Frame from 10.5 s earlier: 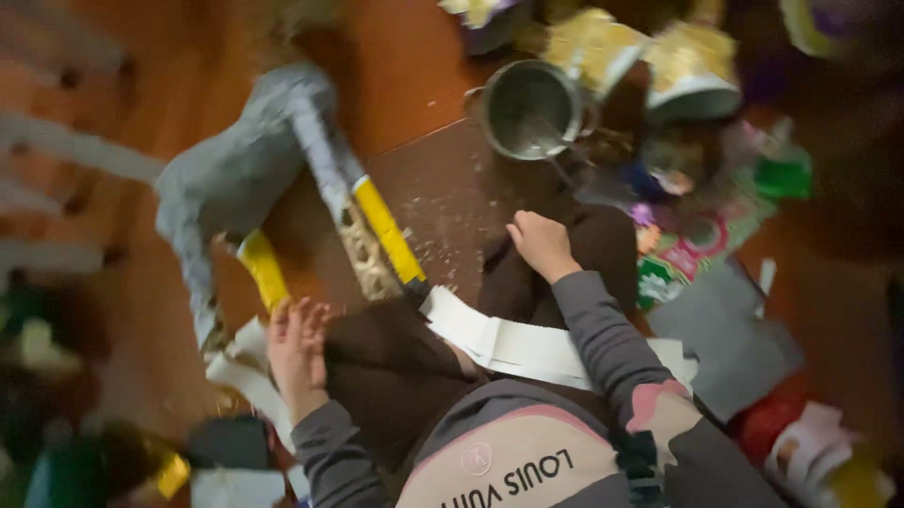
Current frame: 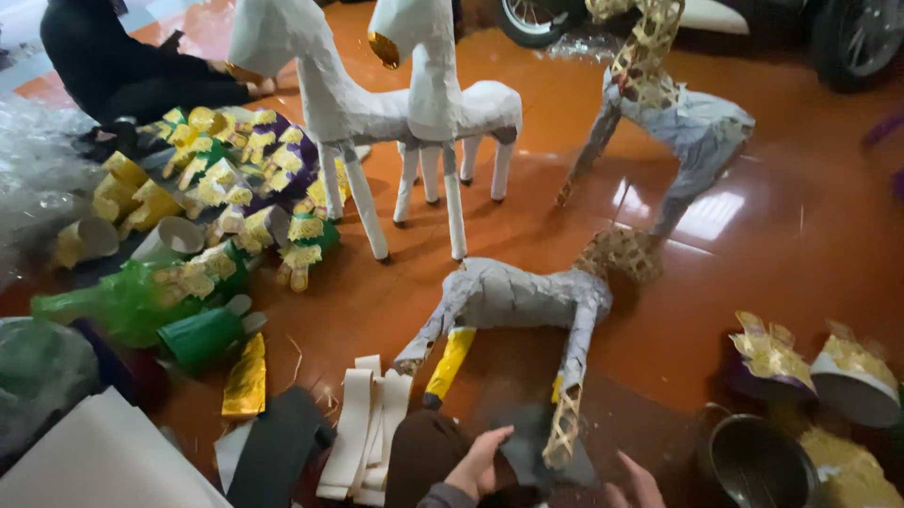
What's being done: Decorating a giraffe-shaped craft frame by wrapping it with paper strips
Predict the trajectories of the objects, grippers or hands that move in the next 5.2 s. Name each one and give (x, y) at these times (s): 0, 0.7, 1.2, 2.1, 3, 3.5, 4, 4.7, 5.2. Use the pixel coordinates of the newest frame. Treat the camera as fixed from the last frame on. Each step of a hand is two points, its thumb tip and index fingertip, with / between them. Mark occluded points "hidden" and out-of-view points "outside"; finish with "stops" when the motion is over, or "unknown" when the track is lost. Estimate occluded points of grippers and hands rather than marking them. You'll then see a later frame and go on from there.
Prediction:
small dark grey paper sheet: (528, 444) (527, 436) (551, 450) (562, 443) (565, 456) (565, 471) (567, 475) (565, 470) (563, 468)
left hand: (515, 428)/(524, 438) (498, 428)/(540, 452) (554, 479)/(538, 445) (563, 447)/(551, 432) (572, 424)/(555, 414) (586, 449)/(575, 421) (585, 449)/(568, 428) (581, 446)/(566, 426) (589, 452)/(568, 430)
right hand: (590, 493)/(604, 449) (563, 479)/(565, 477) (586, 439)/(587, 433) (579, 416)/(581, 420) (568, 421)/(573, 417) (578, 424)/(576, 428) (558, 497)/outside (576, 464)/(580, 487) (576, 460)/(580, 456)

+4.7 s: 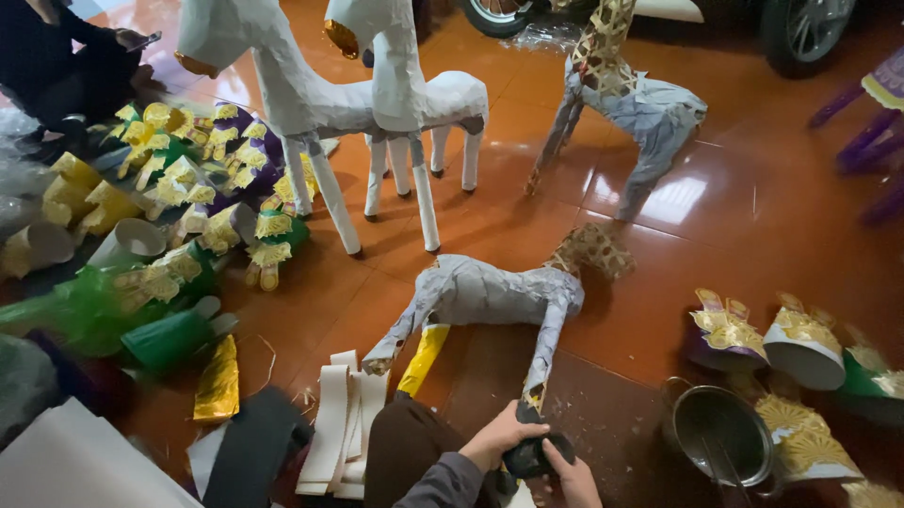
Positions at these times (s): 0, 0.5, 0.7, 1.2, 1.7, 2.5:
left hand: (548, 425)/(535, 407) (555, 429)/(536, 410) (554, 429)/(537, 411) (552, 426)/(538, 411) (553, 428)/(542, 415) (553, 432)/(552, 419)
right hand: (544, 442)/(549, 463) (545, 438)/(549, 435) (554, 449)/(558, 435) (545, 436)/(557, 426) (537, 420)/(539, 422) (545, 406)/(546, 416)

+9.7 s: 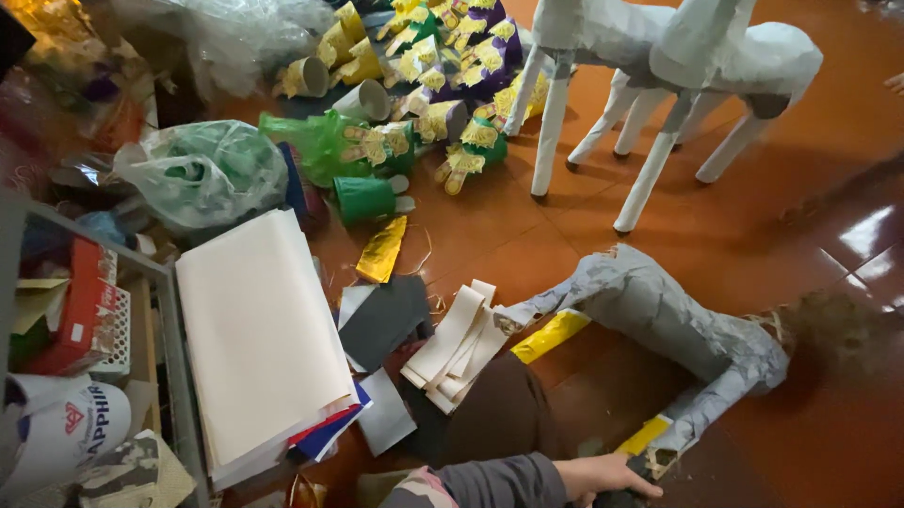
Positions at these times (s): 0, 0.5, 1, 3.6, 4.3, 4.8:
giraffe frame with grey body and yellow-wrapped legs: (671, 313) (671, 315) (668, 317) (689, 324) (694, 323) (686, 319)
small dark grey paper sheet: (624, 488) (616, 491) (623, 487) hidden hidden outside
yellow paper strip with white back: hidden hidden (687, 493) outside (660, 487) (629, 454)
left hand: (662, 483)/(648, 476) (658, 482)/(639, 470) (667, 472)/(663, 477) (654, 485)/(642, 470) outside/(647, 470) (671, 489)/(668, 473)

